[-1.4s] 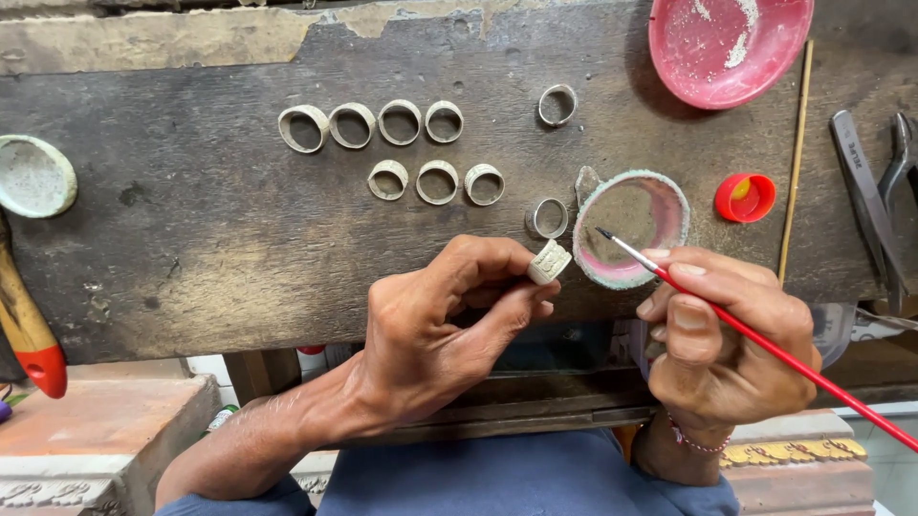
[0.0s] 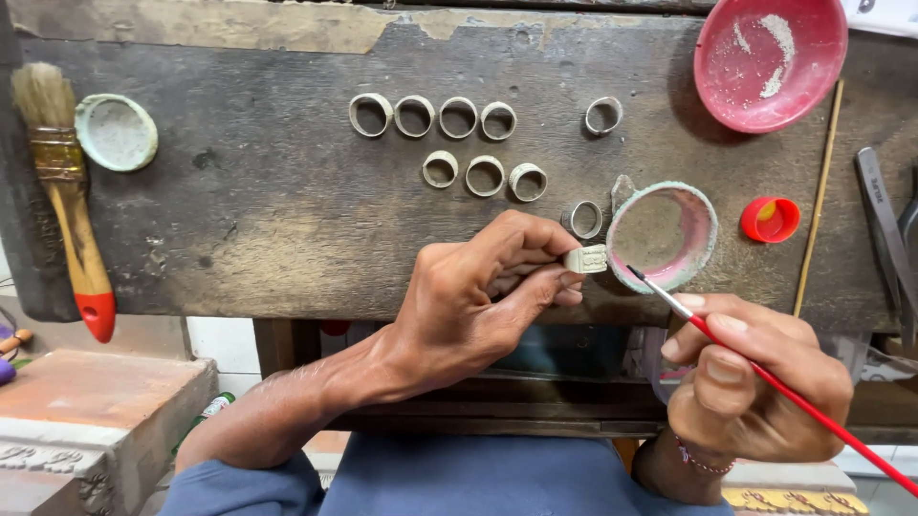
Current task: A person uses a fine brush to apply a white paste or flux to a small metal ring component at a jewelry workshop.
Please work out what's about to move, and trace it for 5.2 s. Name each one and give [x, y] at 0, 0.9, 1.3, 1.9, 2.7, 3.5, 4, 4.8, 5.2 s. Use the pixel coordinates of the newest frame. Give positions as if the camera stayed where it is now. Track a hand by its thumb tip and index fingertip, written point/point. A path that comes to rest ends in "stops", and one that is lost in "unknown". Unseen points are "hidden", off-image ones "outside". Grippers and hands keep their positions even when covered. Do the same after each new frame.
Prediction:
fine red paintbrush: [775, 381] [763, 403] [763, 409] [759, 409] [763, 407] [762, 408] [758, 405] [753, 402] [771, 374]
left hand: [569, 277]/[568, 258] [582, 281]/[576, 256] [590, 283]/[582, 260] [588, 283]/[582, 258] [590, 282]/[582, 259] [586, 280]/[584, 255] [585, 278]/[583, 254] stops
right hand: [729, 346]/[731, 328] [722, 362]/[719, 353] [717, 371]/[714, 362] [711, 369]/[709, 356] [712, 366]/[708, 352] [712, 364]/[699, 346] [714, 360]/[700, 347] [711, 365]/[706, 350] [730, 343]/[723, 323]

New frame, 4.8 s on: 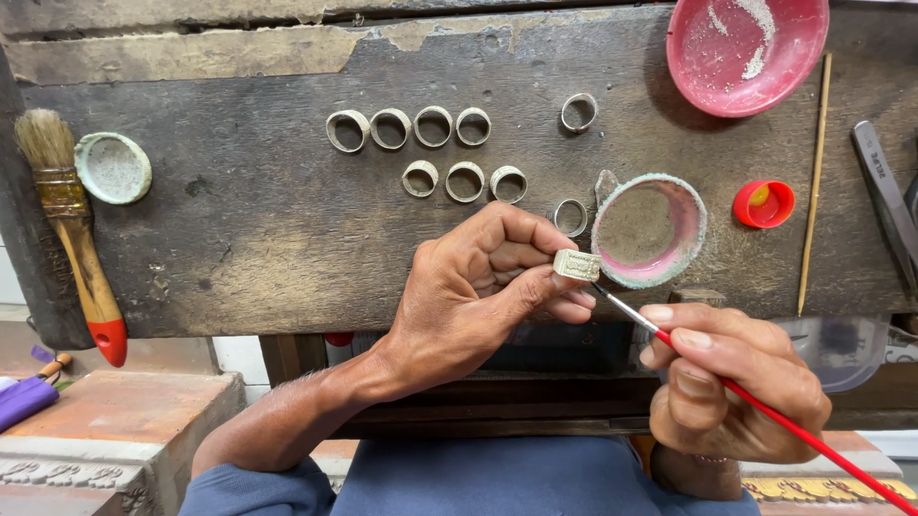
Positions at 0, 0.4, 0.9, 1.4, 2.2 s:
fine red paintbrush: [746, 397] [763, 368] [777, 331] [773, 335] [766, 398]
right hand: [701, 361]/[698, 346] [719, 337]/[714, 318] [703, 283]/[701, 268] [696, 278]/[691, 269] [712, 358]/[718, 350]

